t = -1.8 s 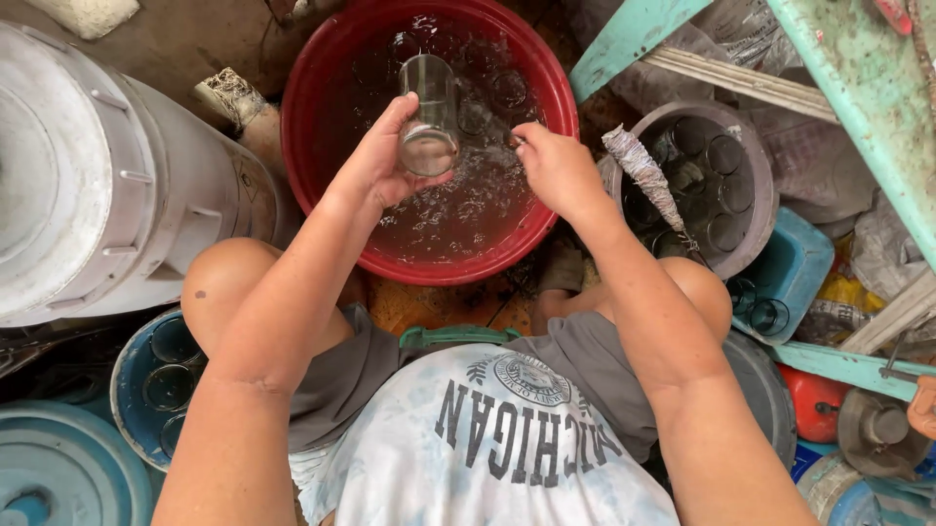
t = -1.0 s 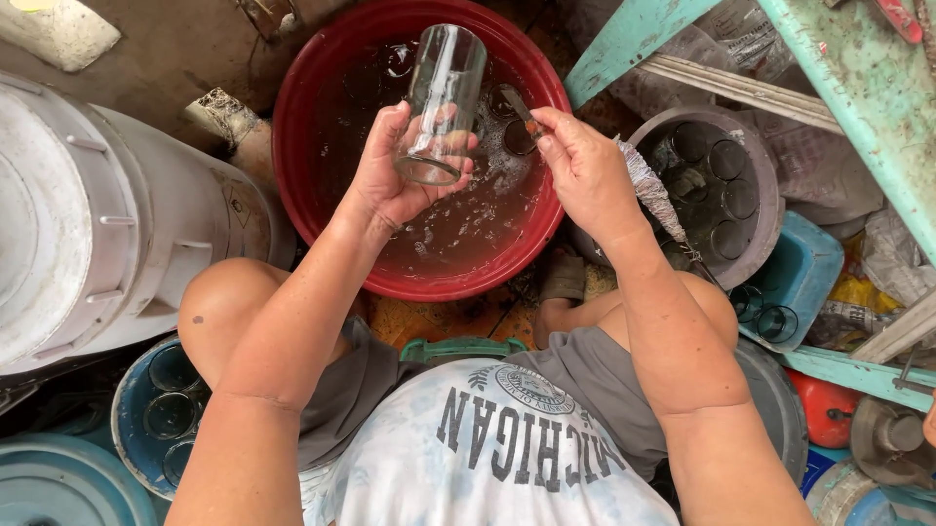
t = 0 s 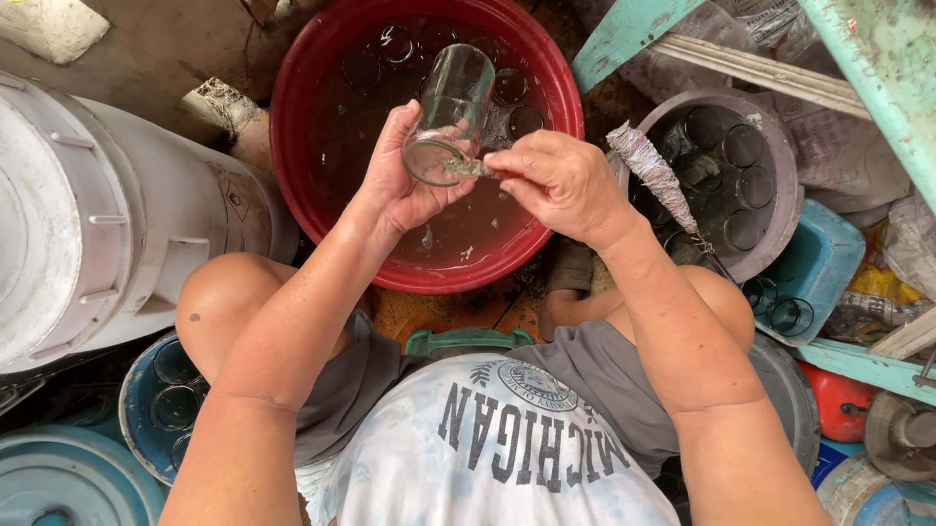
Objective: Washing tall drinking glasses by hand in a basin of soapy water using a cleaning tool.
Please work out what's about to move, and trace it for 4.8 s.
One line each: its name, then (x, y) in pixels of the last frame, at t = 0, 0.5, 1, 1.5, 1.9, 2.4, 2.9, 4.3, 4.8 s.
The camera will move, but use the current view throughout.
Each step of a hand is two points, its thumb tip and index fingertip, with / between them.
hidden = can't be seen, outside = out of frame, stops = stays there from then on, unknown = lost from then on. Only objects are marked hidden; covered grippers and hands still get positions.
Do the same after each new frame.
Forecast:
tall clear drinking glass: (449, 115) (431, 115) (403, 112) (426, 85) (418, 81) (401, 87) (412, 101) (410, 68) (393, 104)
cloth-wrapped cleaning stick: (655, 178) (655, 178) (655, 178) (655, 178) (655, 178) (655, 178) (655, 178) (581, 44) (577, 37)
small red-handled knife: (477, 168) (502, 131) hidden hidden hidden (808, 84) hidden (906, 64) (906, 64)
left hand: (415, 100)/(454, 133) (403, 96)/(440, 130) (375, 93)/(414, 123) (427, 117)/(410, 63) (440, 109)/(399, 68) (412, 106)/(386, 85) (424, 118)/(415, 93) (399, 97)/(342, 22) (340, 61)/(337, 39)
right hand: (498, 180)/(485, 163) (526, 151)/(517, 131) (542, 187)/(533, 179) (514, 218)/(514, 216) (487, 210)/(477, 207) (801, 100)/(798, 67) (846, 71)/(870, 31) (589, 129)/(581, 124) (577, 113)/(562, 100)

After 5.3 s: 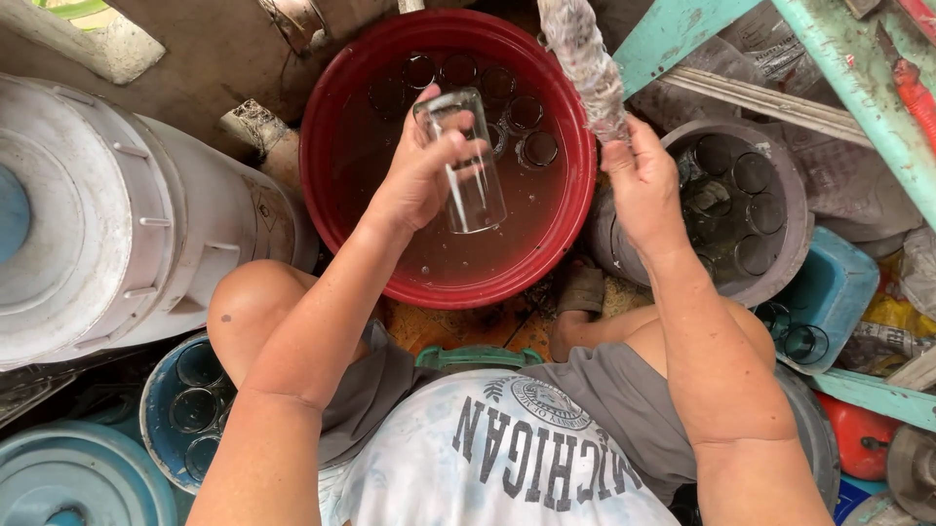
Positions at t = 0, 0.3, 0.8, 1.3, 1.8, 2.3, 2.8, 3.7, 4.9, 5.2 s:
tall clear drinking glass: (461, 161) (463, 127) (471, 140) (482, 143) (462, 138) (449, 119) (384, 99) (445, 99) (439, 86) (435, 83)
cloth-wrapped cleaning stick: (591, 76) (568, 135) (568, 145) (537, 172) (586, 120) (525, 216) (525, 166) (489, 126) (464, 118) (465, 108)
left hand: (471, 143)/(437, 85) (478, 171)/(456, 79) (483, 183)/(469, 94) (501, 192)/(480, 109) (479, 180)/(455, 92) (473, 164)/(433, 69) (388, 85)/(330, 43) (422, 65)/(404, 65) (393, 52)/(404, 50) (391, 52)/(400, 57)
right hand: (611, 141)/(604, 114) (605, 166)/(610, 140) (603, 160)/(612, 133) (573, 178)/(579, 151) (618, 147)/(632, 125) (550, 222)/(558, 211) (576, 176)/(572, 166) (542, 172)/(548, 144) (506, 171)/(503, 153) (513, 152)/(519, 138)

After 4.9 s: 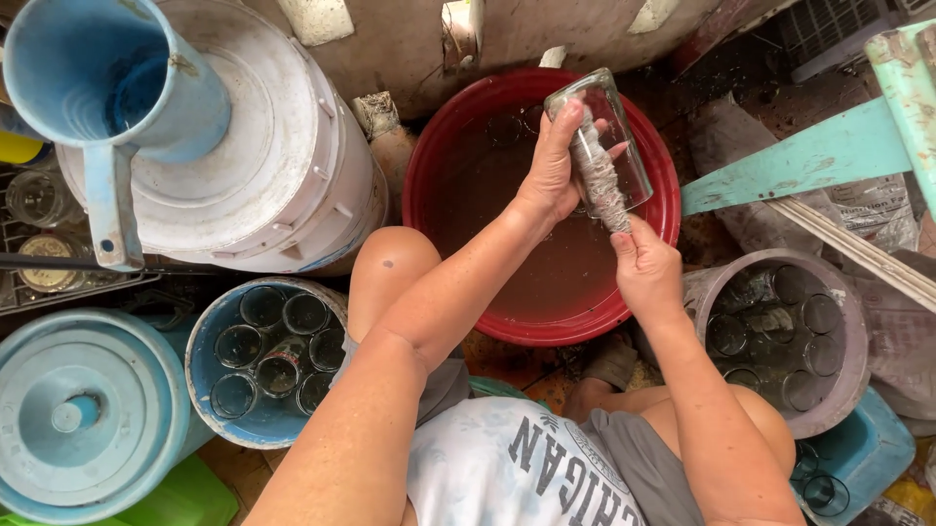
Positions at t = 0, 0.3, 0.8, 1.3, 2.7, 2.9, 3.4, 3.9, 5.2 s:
tall clear drinking glass: (598, 143) (594, 139) (585, 137) (590, 141) (548, 109) (530, 116) (540, 121) (551, 131) (578, 151)
cloth-wrapped cleaning stick: (600, 175) (604, 167) (580, 162) (583, 161) (592, 188) (599, 200) (687, 176) (723, 170) (712, 172)
left hand: (578, 104)/(576, 103) (575, 103)/(568, 107) (555, 97)/(574, 108) (558, 100)/(591, 118) (520, 89)/(527, 78) (499, 97)/(508, 85) (505, 94)/(533, 94) (517, 99)/(543, 108) (551, 110)/(572, 128)
right hand: (619, 233)/(618, 217) (630, 219)/(640, 209) (597, 233)/(587, 230) (605, 231)/(585, 233) (629, 244)/(605, 256) (640, 252)/(613, 262) (681, 247)/(659, 231) (695, 219)/(681, 243) (722, 230)/(674, 223)

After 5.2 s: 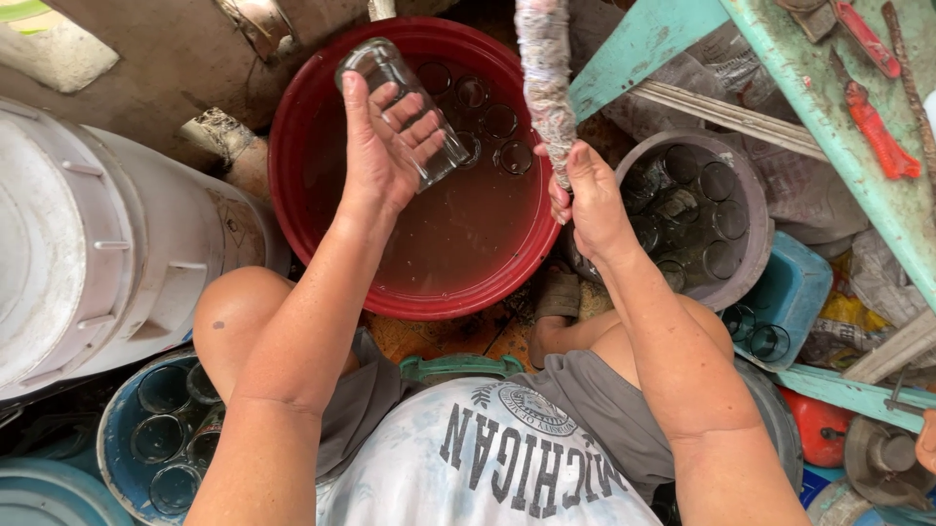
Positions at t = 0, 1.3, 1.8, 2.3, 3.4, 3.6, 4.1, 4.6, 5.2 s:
tall clear drinking glass: (402, 114) (410, 119) (425, 125) (424, 139) (456, 137) (446, 128) (461, 174) (438, 149) (409, 131)
cloth-wrapped cleaning stick: (547, 88) (567, 99) (537, 118) (529, 102) (530, 116) (543, 129) (493, 151) (492, 152) (484, 193)
left hand: (344, 81)/(391, 89) (355, 79)/(403, 93) (368, 86)/(418, 88) (382, 97)/(433, 95) (481, 169)/(448, 87) (477, 171)/(442, 84) (427, 120)/(457, 113) (397, 103)/(431, 96) (360, 95)/(398, 91)
right hand: (575, 146)/(535, 152) (590, 143)/(591, 175) (578, 161)/(581, 148) (566, 148)/(575, 127) (576, 137)/(584, 111) (581, 147)/(594, 115) (526, 178)/(534, 139) (532, 163)/(531, 140) (521, 191)/(521, 169)

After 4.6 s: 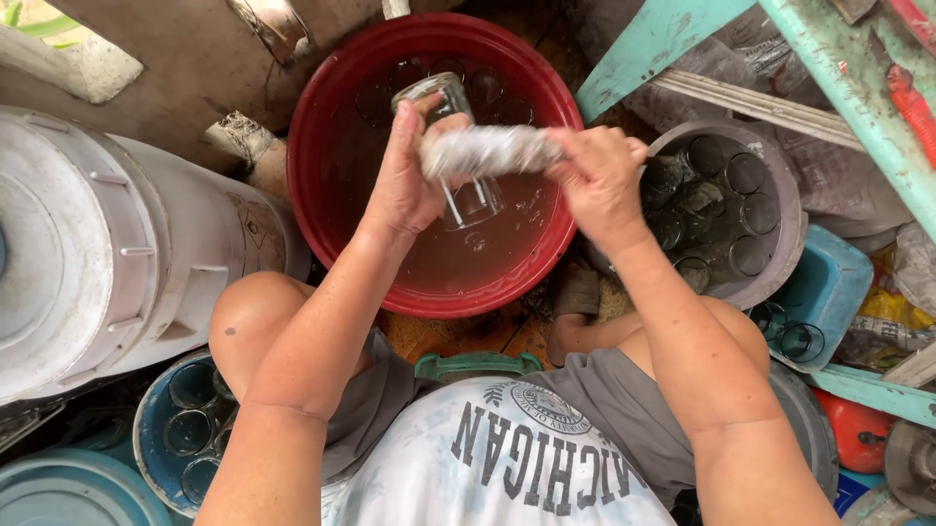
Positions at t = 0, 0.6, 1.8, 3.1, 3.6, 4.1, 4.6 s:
tall clear drinking glass: (449, 149) (420, 131) (466, 172) (454, 146) (467, 171) (440, 142) (443, 134)
cloth-wrapped cleaning stick: (505, 150) (497, 192) (522, 104) (489, 206) (504, 113) (526, 128) (492, 212)
left hand: (406, 104)/(442, 95) (369, 97)/(409, 92) (414, 119)/(467, 121) (423, 110)/(450, 102) (432, 119)/(463, 124) (390, 101)/(433, 90) (405, 101)/(439, 88)
right hand: (545, 160)/(544, 137) (534, 189)/(534, 167) (555, 137)/(563, 104) (524, 202)/(526, 171) (540, 131)/(539, 116) (565, 157)/(568, 121) (533, 197)/(531, 178)

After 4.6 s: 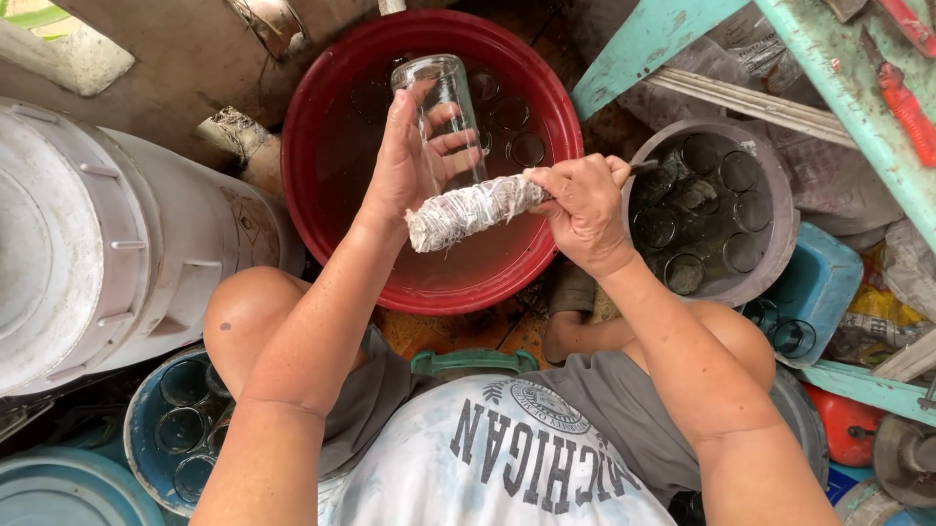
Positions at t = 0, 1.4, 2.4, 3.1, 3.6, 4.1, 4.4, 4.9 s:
tall clear drinking glass: (439, 127) (423, 117) (466, 163) (441, 131) (429, 115) (446, 132) (458, 153) (440, 132)
cloth-wrapped cleaning stick: (488, 206) (507, 173) (499, 104) (530, 124) (506, 182) (516, 107) (488, 121) (497, 115)
left hand: (402, 93)/(435, 81) (385, 87)/(422, 70) (428, 111)/(460, 110) (393, 94)/(432, 84) (366, 92)/(432, 75) (395, 93)/(427, 78) (416, 102)/(456, 107) (393, 95)/(452, 99)
right hand: (530, 192)/(528, 172) (547, 187)/(549, 157) (537, 131)/(537, 112) (565, 152)/(572, 121) (541, 190)/(541, 165) (552, 149)/(555, 114) (529, 139)/(528, 121) (533, 141)/(531, 122)

